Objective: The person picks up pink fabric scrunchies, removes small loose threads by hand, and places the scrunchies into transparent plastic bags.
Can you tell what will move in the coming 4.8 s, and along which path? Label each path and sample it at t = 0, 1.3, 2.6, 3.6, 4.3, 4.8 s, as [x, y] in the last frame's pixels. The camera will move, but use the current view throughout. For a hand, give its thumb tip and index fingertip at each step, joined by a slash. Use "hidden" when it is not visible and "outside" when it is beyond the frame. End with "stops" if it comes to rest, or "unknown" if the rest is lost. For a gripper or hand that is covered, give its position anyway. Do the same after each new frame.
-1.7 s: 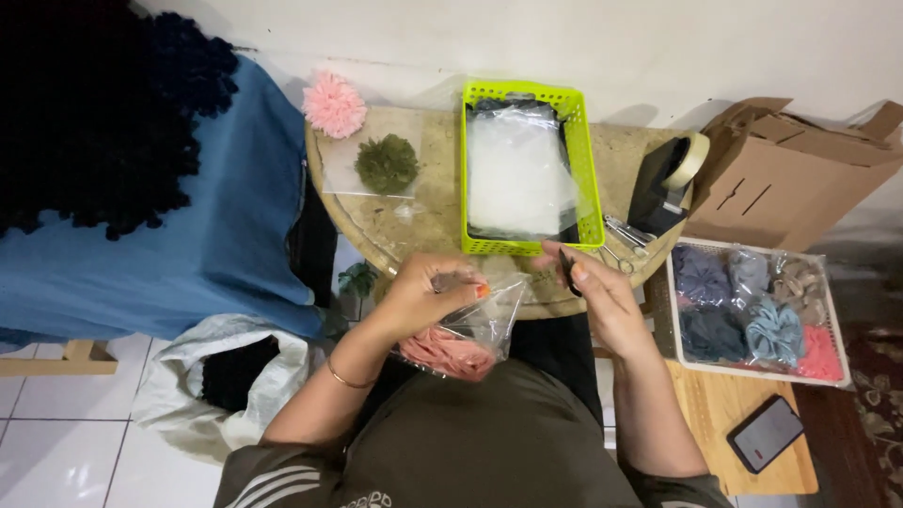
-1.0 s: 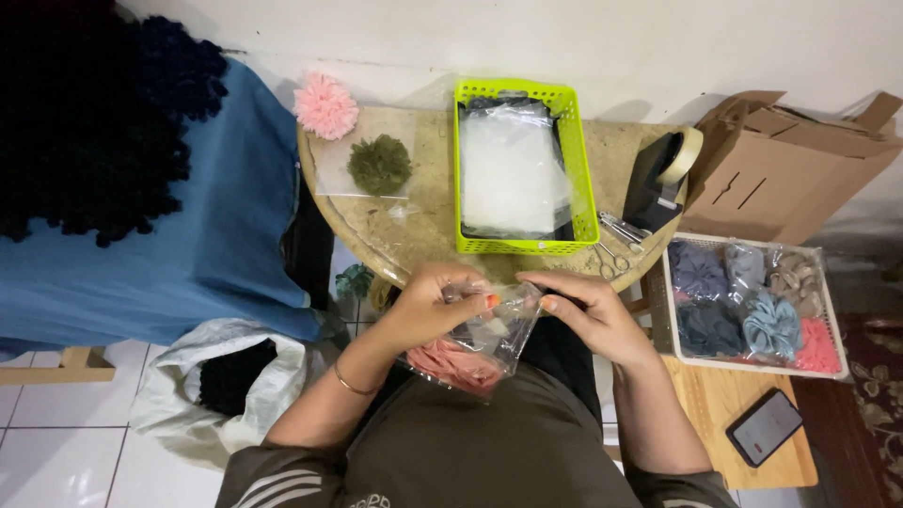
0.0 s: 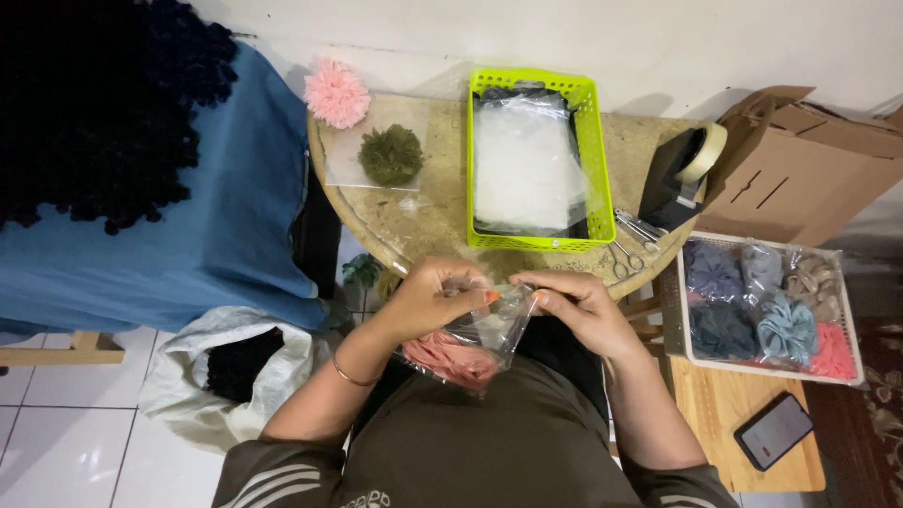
clear plastic bag with pink scrunchie: [466, 341] [421, 325] [378, 312] [413, 359] [411, 351] [410, 346]
black thread snips: [547, 292] [509, 271] [436, 226] [422, 203] [421, 199] [410, 203]
left hand: [498, 299]/[495, 301] [455, 284]/[454, 283] [395, 273]/[394, 255] [404, 342]/[407, 322] [409, 333]/[410, 316] [409, 328]/[409, 312]
right hand: [533, 294]/[516, 277] [491, 275]/[476, 252] [419, 229]/[416, 217] [421, 211]/[408, 191] [421, 206]/[411, 185] [428, 204]/[404, 185]

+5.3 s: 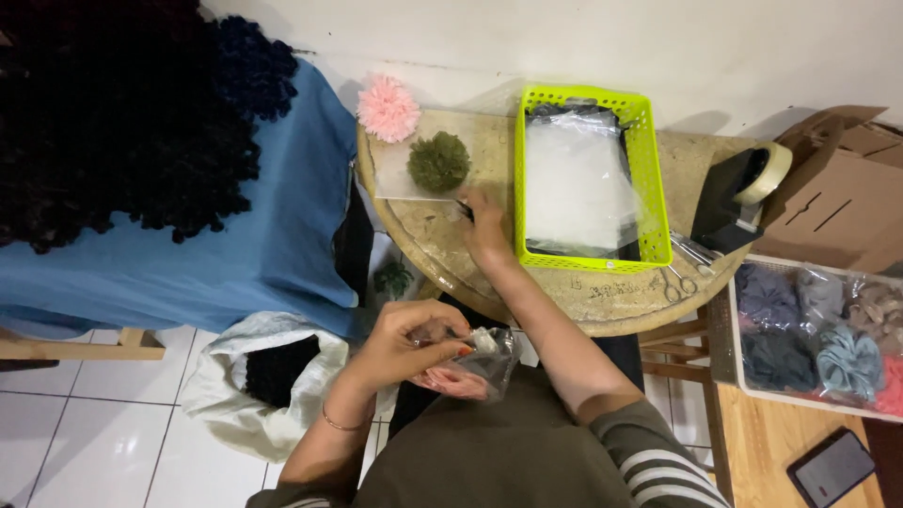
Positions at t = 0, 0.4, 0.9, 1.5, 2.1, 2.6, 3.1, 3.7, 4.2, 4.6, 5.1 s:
clear plastic bag with pink scrunchie: [466, 367] [472, 347] [483, 340] [507, 336] [432, 311] [443, 304] [478, 302] [483, 294] [497, 294] [536, 316] [539, 347]
black thread snips: [464, 210] [462, 219] [529, 284] [569, 304] [555, 333] [567, 314] [634, 287] [563, 334] [595, 308] [631, 309] [596, 343]
left hand: [468, 346]/[470, 329] [469, 331]/[463, 311] [478, 321]/[478, 317] [510, 326]/[510, 339] [521, 320]/[508, 334] [530, 332]/[512, 343] [523, 331]/[508, 343] [540, 321]/[525, 333] [538, 321]/[527, 331] [532, 331]/[526, 347] [526, 322]/[515, 342]
right hand: [460, 216]/[453, 195] [465, 219]/[452, 201] [491, 290]/[487, 293] [529, 304]/[523, 301] [531, 314]/[529, 298] [534, 299]/[527, 304] [587, 273]/[585, 274] [541, 308]/[538, 294] [566, 282]/[561, 286] [583, 295]/[584, 300] [573, 327]/[548, 313]

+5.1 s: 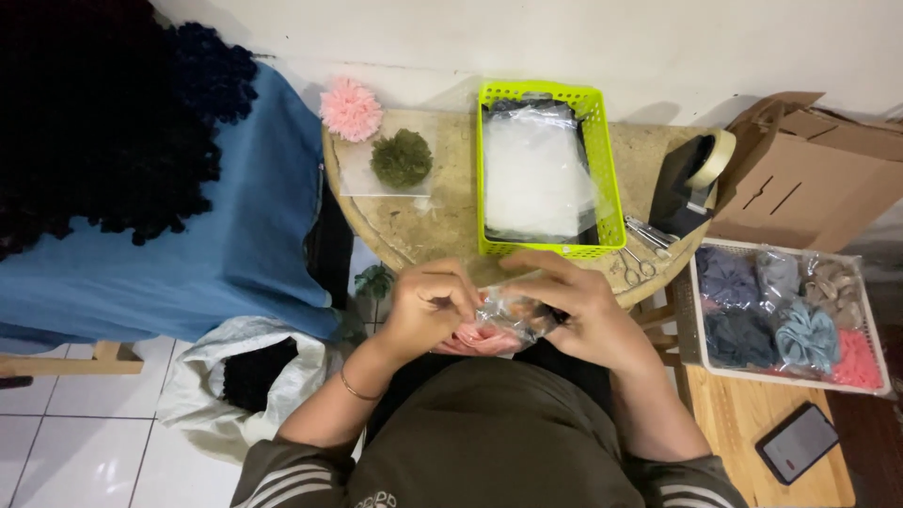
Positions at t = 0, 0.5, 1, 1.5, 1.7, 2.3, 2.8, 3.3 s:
clear plastic bag with pink scrunchie: [494, 325] [488, 341] [518, 327] [524, 327] [514, 334] [496, 341] [497, 346] [492, 348]
black thread snips: [545, 316] [567, 302] [608, 283] [603, 281] [594, 285] [576, 283] [539, 302] [530, 297]
left hand: [484, 303]/[472, 323] [519, 320]/[524, 294] [505, 320]/[522, 301] [525, 289]/[533, 292] [530, 293]/[537, 279] [518, 283]/[514, 269] [522, 294]/[527, 264] [520, 294]/[521, 284]
right hand: [524, 304]/[497, 289] [528, 295]/[526, 292] [562, 271]/[563, 268] [555, 271]/[558, 263] [545, 283]/[554, 267] [574, 290]/[555, 282] [545, 303]/[513, 301] [537, 301]/[512, 287]

